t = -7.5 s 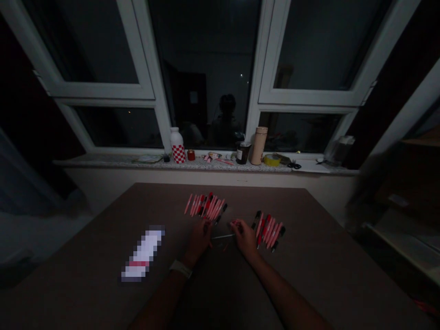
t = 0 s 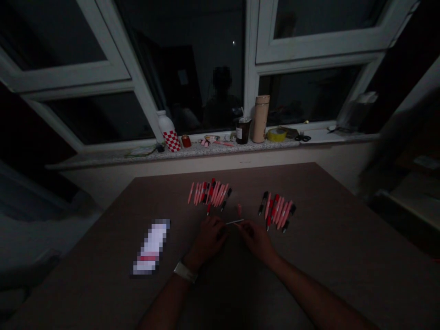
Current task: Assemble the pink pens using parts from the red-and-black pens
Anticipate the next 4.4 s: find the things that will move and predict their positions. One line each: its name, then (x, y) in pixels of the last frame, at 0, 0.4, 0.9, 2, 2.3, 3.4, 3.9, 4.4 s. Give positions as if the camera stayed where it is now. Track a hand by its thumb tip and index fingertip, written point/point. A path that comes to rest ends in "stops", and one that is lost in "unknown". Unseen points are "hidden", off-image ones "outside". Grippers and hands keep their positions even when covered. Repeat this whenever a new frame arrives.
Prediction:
pink pen front barrel: hidden (232, 226) (232, 227) (230, 232) (227, 227) (231, 224) (227, 219) (225, 218)
left hand: (227, 234)/(228, 228) (226, 227)/(227, 227) (226, 227)/(229, 227) (230, 231)/(231, 231) (231, 224)/(231, 223) (234, 227)/(240, 222) (226, 220)/(230, 217) (226, 219)/(228, 216)
right hand: (239, 226)/(237, 228) (237, 227)/(235, 229) (236, 230)/(234, 232) (232, 236)/(230, 240) (231, 230)/(227, 229) (237, 224)/(239, 237) (238, 215)/(245, 203) (251, 209)/(251, 211)

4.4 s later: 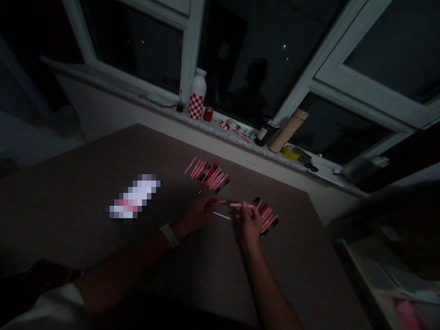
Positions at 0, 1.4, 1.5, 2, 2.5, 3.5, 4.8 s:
white pen refill: (221, 215) (221, 215) (221, 215) (221, 215) (221, 215) (228, 206) (226, 202)
pink pen front barrel: (219, 203) (213, 199) (209, 205) stops
pink pen rear barrel: (239, 205) (232, 207) (237, 204) (242, 205) (233, 213) (237, 211) (230, 213)
left hand: (219, 203)/(220, 202) (217, 198)/(218, 194) (212, 198)/(214, 194) (213, 201)/(212, 200) (212, 201)/(212, 198) (212, 197)/(212, 198) (211, 192)/(209, 194)
right hand: (245, 205)/(243, 207) (234, 210)/(232, 207) (239, 210)/(238, 206) (242, 209)/(242, 205) (229, 214)/(229, 211) (231, 211)/(231, 210) (227, 213)/(225, 211)

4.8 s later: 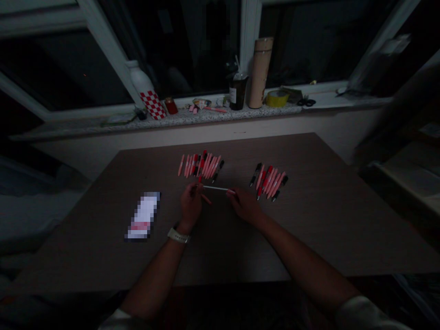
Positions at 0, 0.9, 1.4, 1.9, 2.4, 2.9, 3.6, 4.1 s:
white pen refill: (216, 188) (223, 185) (225, 182) (223, 186) (218, 189) (218, 195) hidden hidden
pink pen front barrel: (206, 198) (206, 198) (208, 202) (204, 190) (199, 189) (202, 195) (211, 205) (211, 200)
pink pen rear barrel: (232, 192) (231, 193) (233, 189) (233, 192) (229, 194) (228, 199) (228, 205) (223, 205)
left hand: (202, 184)/(202, 186) (204, 190)/(206, 187) (211, 200)/(208, 199) (208, 190)/(207, 191) (203, 187)/(204, 187) (212, 195)/(211, 194) (220, 205)/(218, 204) (219, 202)/(219, 201)
right hand: (228, 195)/(227, 193) (228, 194)/(225, 194) (231, 191)/(228, 192) (231, 193)/(225, 191) (228, 196)/(222, 192) (227, 200)/(220, 196) (223, 207)/(222, 205) (220, 206)/(217, 206)

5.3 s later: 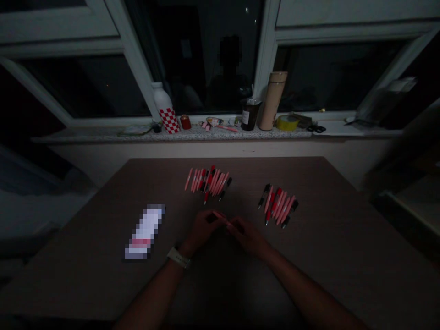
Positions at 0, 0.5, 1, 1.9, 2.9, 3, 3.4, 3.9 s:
pink pen rear barrel: (230, 224) (229, 224) (229, 224) (229, 220) (229, 217) (230, 217) (239, 212) (245, 209)
left hand: (226, 219)/(224, 222) (224, 217)/(223, 220) (222, 215)/(220, 218) (217, 210)/(215, 216) (216, 209)/(211, 215) (216, 209)/(212, 215) (222, 214)/(221, 214) (225, 219)/(228, 217)
right hand: (227, 224)/(227, 230) (226, 225)/(226, 234) (226, 226)/(227, 227) (229, 221)/(231, 225) (236, 212)/(233, 224) (237, 211)/(234, 226) (251, 204)/(240, 207) (254, 202)/(245, 205)

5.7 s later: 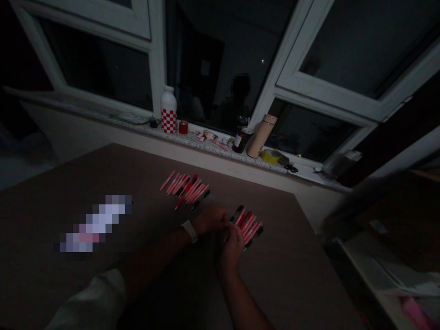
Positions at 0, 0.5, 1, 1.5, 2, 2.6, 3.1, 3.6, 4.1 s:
black click pen: (236, 214) (234, 217) (221, 214) (201, 224) (201, 227) (205, 232) (210, 230) stops
left hand: (228, 223)/(226, 221) (231, 225)/(229, 224) (220, 223)/(217, 222) (188, 231)/(191, 228) (193, 236)/(196, 223) (189, 232)/(195, 217) (193, 236)/(198, 219) (191, 228)/(193, 211) (193, 229)/(194, 213)
right hand: (230, 224)/(225, 226) (230, 226)/(225, 227) (229, 225)/(221, 225) (203, 225)/(207, 229) (199, 229)/(203, 231) (200, 227)/(203, 236) (203, 226)/(202, 228) (206, 223)/(204, 224) (208, 221)/(204, 227)

